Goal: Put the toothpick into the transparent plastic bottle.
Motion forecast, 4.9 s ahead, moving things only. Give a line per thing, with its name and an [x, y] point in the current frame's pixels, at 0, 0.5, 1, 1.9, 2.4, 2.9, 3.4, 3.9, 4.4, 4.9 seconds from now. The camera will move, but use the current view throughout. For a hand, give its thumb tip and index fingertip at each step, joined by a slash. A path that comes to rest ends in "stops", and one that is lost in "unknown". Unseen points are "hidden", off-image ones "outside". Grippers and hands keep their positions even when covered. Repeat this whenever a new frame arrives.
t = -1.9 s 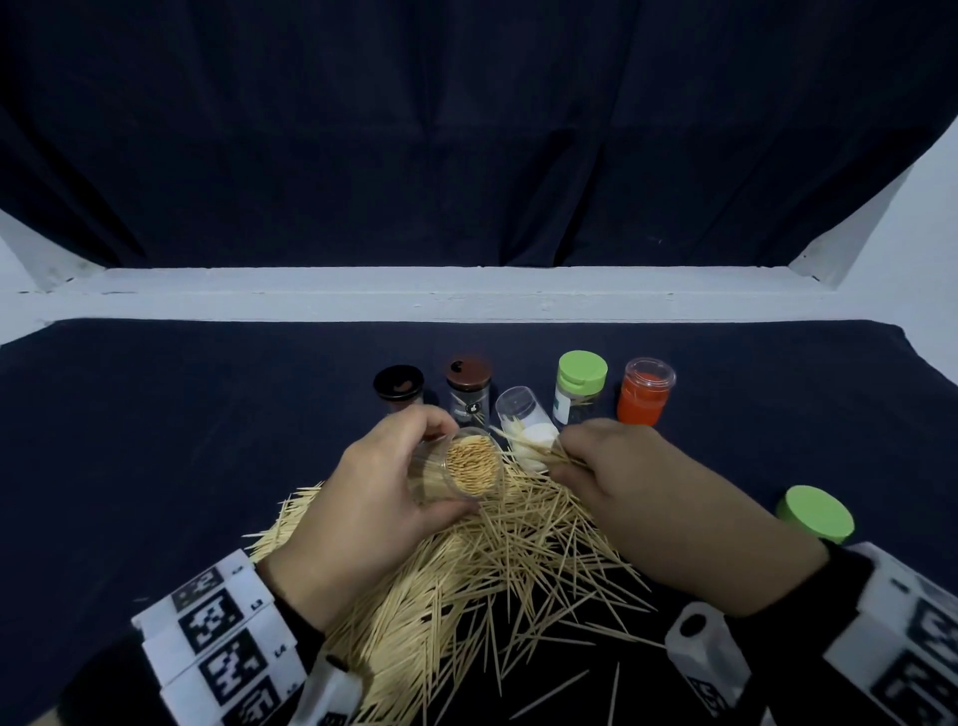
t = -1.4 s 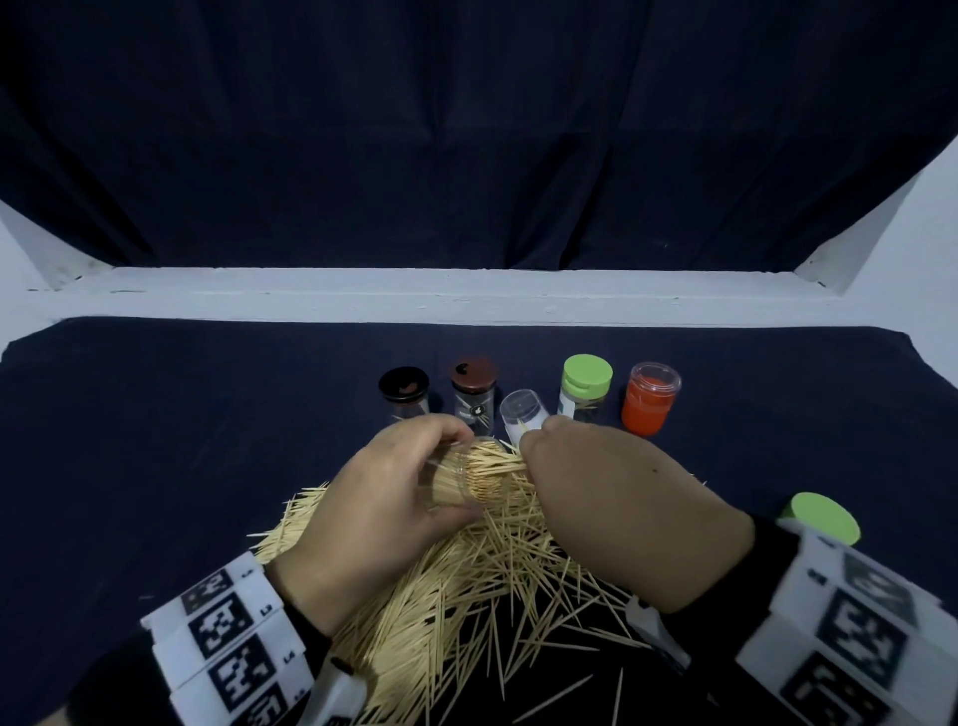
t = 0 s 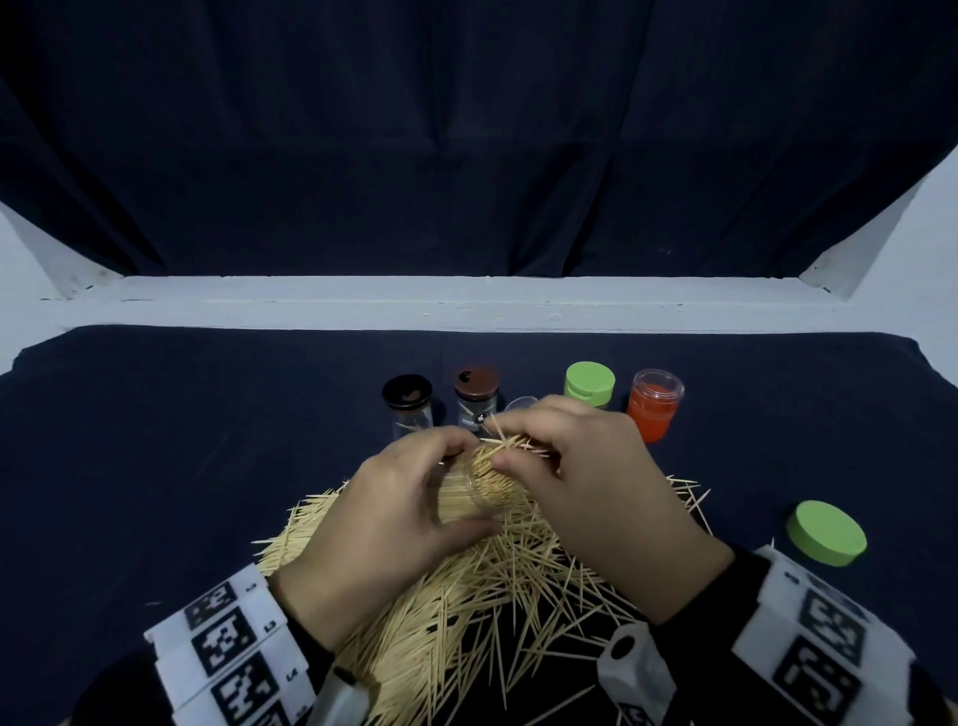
clear plastic toothpick bottle: [473, 484] [470, 480] [469, 478] [468, 478] [469, 471] [461, 472] [451, 471] [440, 481] [453, 471] [466, 472]
bunch of toothpicks: [509, 448] [514, 432] [495, 442] [487, 450] [483, 444] [491, 449] hidden hidden hidden hidden
left hand: [508, 541]/[492, 455] [497, 528]/[479, 447] [502, 527]/[477, 442] [501, 531]/[479, 446] [506, 527]/[479, 433] [491, 522]/[473, 440] [499, 521]/[471, 434] [493, 513]/[476, 429] [496, 519]/[473, 427] [503, 524]/[479, 431]
right hand: [489, 446]/[473, 417] [514, 430]/[505, 417] [505, 436]/[492, 420] [497, 437]/[475, 421] [497, 424]/[475, 412] [510, 451]/[502, 434] [482, 443]/[460, 429] [478, 480]/[442, 441] [481, 455]/[458, 440] [478, 465]/[495, 444]

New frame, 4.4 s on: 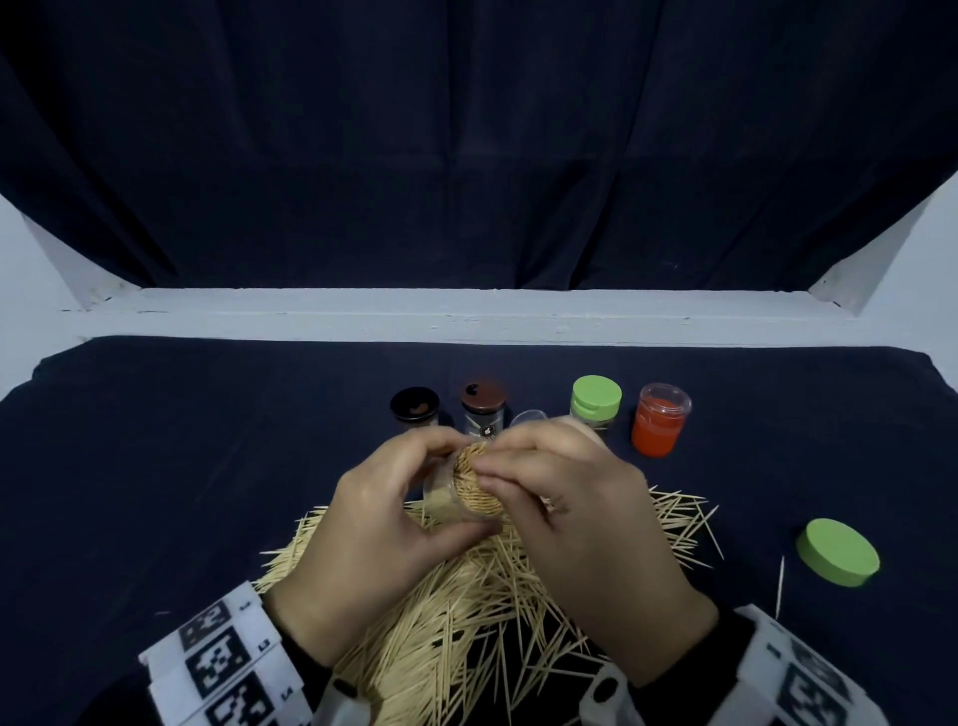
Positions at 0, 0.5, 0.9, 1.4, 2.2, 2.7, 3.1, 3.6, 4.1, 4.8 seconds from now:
clear plastic toothpick bottle: [460, 485] [472, 487] [472, 485] [479, 490] [504, 512] [499, 504] [504, 509] [505, 509] [502, 506] [498, 505]
small bunch of toothpicks: hidden hidden hidden hidden [772, 576] [733, 575] [629, 655] [571, 703] [549, 715] [536, 711]
left hand: [502, 534]/[480, 441] [508, 540]/[486, 445] [494, 517]/[480, 439] [503, 532]/[487, 445] [527, 564]/[516, 473] [523, 560]/[507, 467] [528, 563]/[511, 471] [532, 565]/[511, 469] [528, 564]/[508, 468] [523, 563]/[507, 473]
right hand: [487, 470]/[465, 454] [484, 480]/[501, 459] [482, 474]/[502, 471] [489, 452]/[526, 453] [807, 603]/[822, 606] [750, 603]/[789, 617] [625, 688]/[622, 633] [609, 706]/[603, 674] [563, 703]/[567, 674] [572, 695]/[574, 689]

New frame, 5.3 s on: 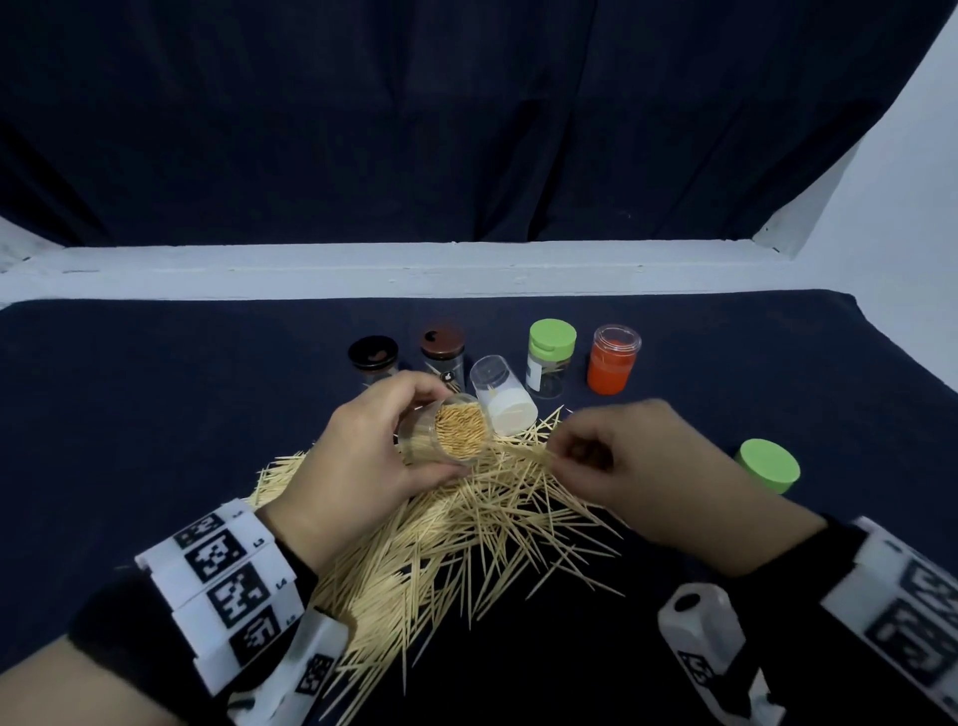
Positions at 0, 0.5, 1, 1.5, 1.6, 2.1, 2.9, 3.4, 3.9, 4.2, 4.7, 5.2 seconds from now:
clear plastic toothpick bottle: [446, 431] [446, 431] [451, 445] [450, 438] [448, 437] [446, 436] [454, 433] [456, 430] [456, 433] [468, 442] stops
small bunch of toothpicks: [522, 452] [487, 412] [476, 422] [480, 416] [485, 409] [468, 414] hidden hidden hidden hidden hidden hidden
left hand: [477, 478]/[458, 401] [473, 477]/[461, 403] [486, 489]/[480, 409] [489, 484]/[473, 398] [485, 484]/[470, 396] [485, 486]/[470, 398] [484, 479]/[465, 391] [484, 475]/[462, 389] [488, 481]/[464, 401] [497, 488]/[476, 412] [493, 491]/[473, 418] [494, 491]/[470, 420]
right hand: [540, 459]/[543, 468] [508, 405]/[506, 422] [469, 410]/[463, 394] [467, 413]/[458, 399] [468, 419]/[468, 400] [482, 420]/[461, 416] [460, 412]/[454, 410] [450, 385]/[482, 390] [624, 523]/[643, 499] [604, 620]/[630, 551] [571, 556]/[573, 537] [586, 529]/[589, 540]

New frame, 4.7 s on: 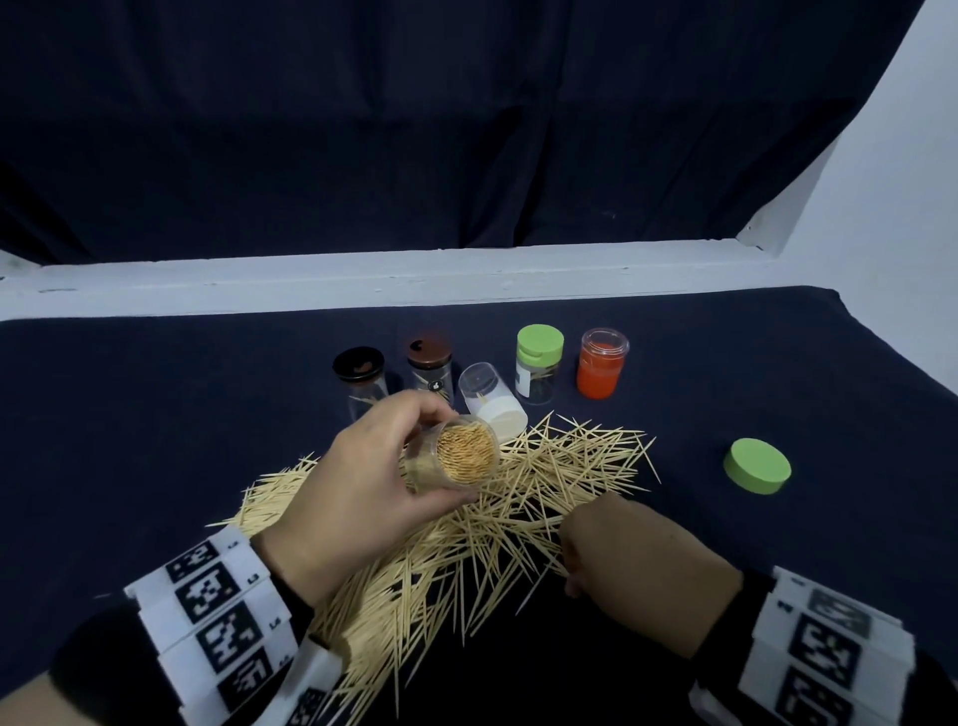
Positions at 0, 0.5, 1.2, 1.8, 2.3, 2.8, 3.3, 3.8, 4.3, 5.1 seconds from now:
clear plastic toothpick bottle: [451, 455] [450, 452] [448, 456] [452, 461] [448, 454] [455, 452] [455, 454] [448, 452] [449, 453] [427, 438]
small bunch of toothpicks: [552, 560] [554, 544] [488, 433] [475, 436] [468, 427] hidden hidden hidden hidden hidden
bunch of toothpicks: hidden hidden hidden hidden hidden hidden hidden hidden [512, 542] [504, 470]
left hand: [483, 503]/[460, 429] [483, 503]/[457, 431] [477, 506]/[460, 427] [487, 511]/[470, 424] [489, 507]/[466, 422] [484, 500]/[465, 415] [492, 496]/[464, 416] [478, 498]/[458, 421] [477, 497]/[457, 422] [462, 481]/[430, 408]
right hand: [565, 564]/[567, 545] [579, 537]/[583, 548] [515, 420]/[525, 450] [480, 431]/[466, 416] [464, 428]/[454, 404] [452, 438]/[488, 417] [493, 453]/[516, 431] [603, 678]/[589, 659] [526, 590]/[492, 566] [517, 460]/[518, 465]

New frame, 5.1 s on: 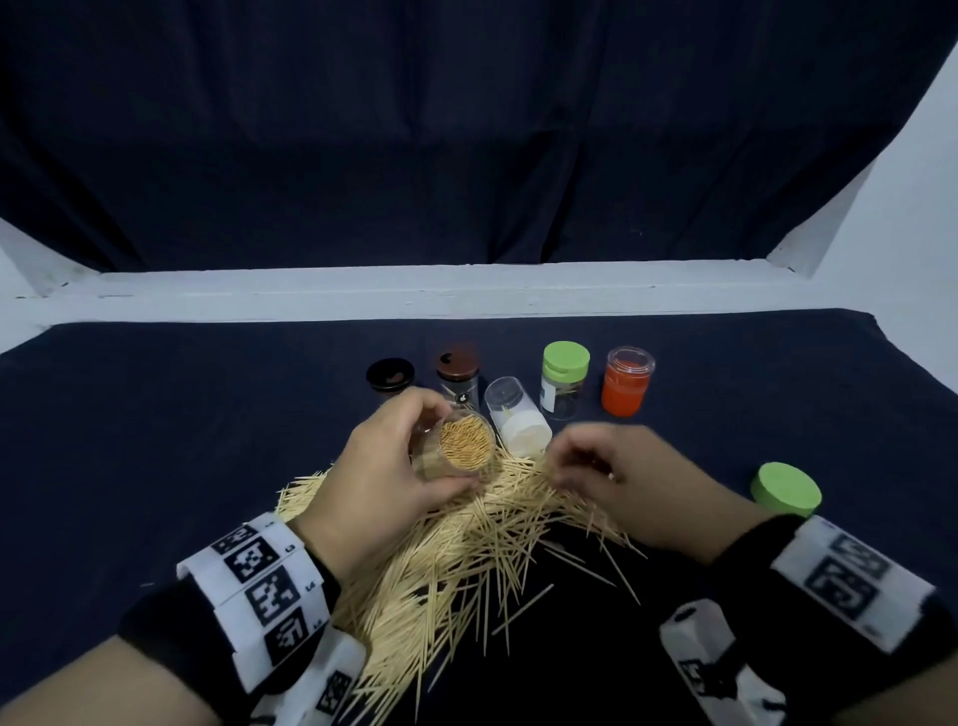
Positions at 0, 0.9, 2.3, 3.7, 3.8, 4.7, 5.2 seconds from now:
clear plastic toothpick bottle: [457, 448] [452, 443] [465, 445] [594, 464] [586, 463] [483, 442] [450, 433]
bunch of toothpicks: [530, 482] [468, 387] [477, 426] hidden hidden hidden hidden
bunch of toothpicks: hidden hidden hidden hidden hidden [559, 501] [544, 398]
left hand: [489, 491]/[460, 419] [487, 479]/[454, 419] [502, 488]/[468, 419] [626, 514]/[598, 437] [616, 513]/[590, 437] [520, 488]/[484, 415] [487, 473]/[449, 407]
right hand: [543, 474]/[543, 478] [452, 414]/[469, 412] [493, 417]/[466, 401] [633, 589]/[632, 568] [628, 635]/[616, 593] [564, 515]/[562, 493] [539, 421]/[565, 441]

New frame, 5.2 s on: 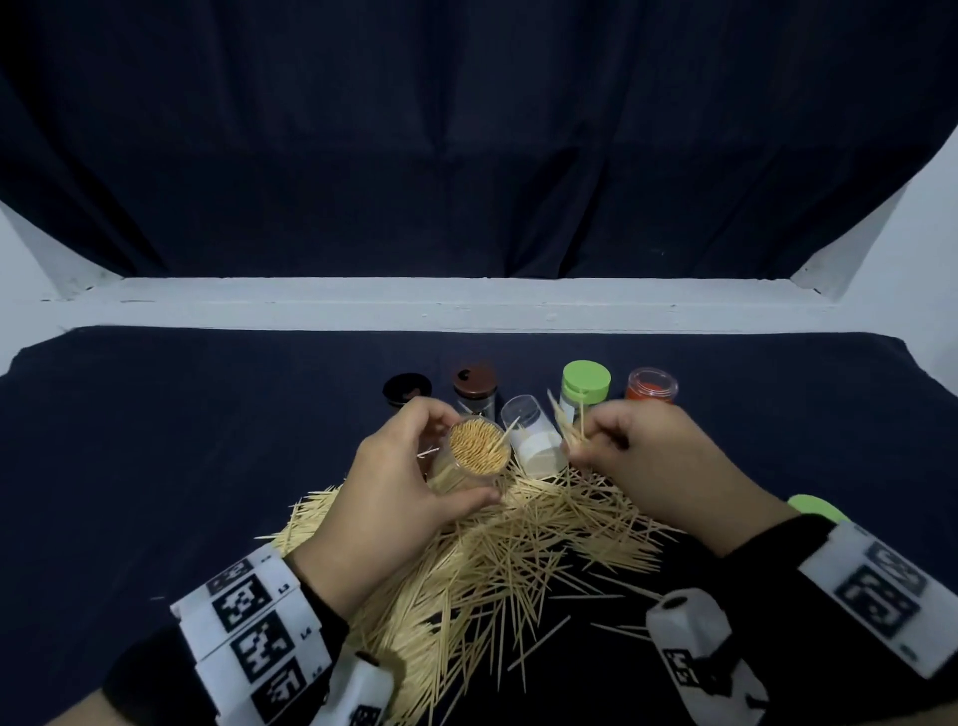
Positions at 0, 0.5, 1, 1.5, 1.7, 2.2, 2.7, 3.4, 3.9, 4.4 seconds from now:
clear plastic toothpick bottle: [470, 457] [485, 454] [479, 456] [472, 452] [470, 448] [476, 451] [482, 448] [491, 441] [498, 443] [647, 448]
bunch of toothpicks: [567, 422] [517, 385] [488, 408] [483, 428] [480, 422] [487, 431] hidden hidden hidden hidden
left hand: [508, 501]/[470, 430] [523, 496]/[483, 428] [522, 491]/[479, 426] [516, 491]/[473, 430] [508, 485]/[467, 428] [507, 490]/[481, 424] [514, 488]/[488, 418] [532, 484]/[498, 412] [549, 473]/[524, 406] [687, 485]/[655, 412]
right hand: [561, 446]/[589, 469] [494, 409]/[492, 396] [477, 427]/[481, 396] [489, 402]/[479, 372] [485, 461]/[490, 410] [494, 424]/[486, 424] [486, 426]/[486, 413] [508, 408]/[524, 398] [500, 500]/[505, 387] [763, 498]/[769, 425]

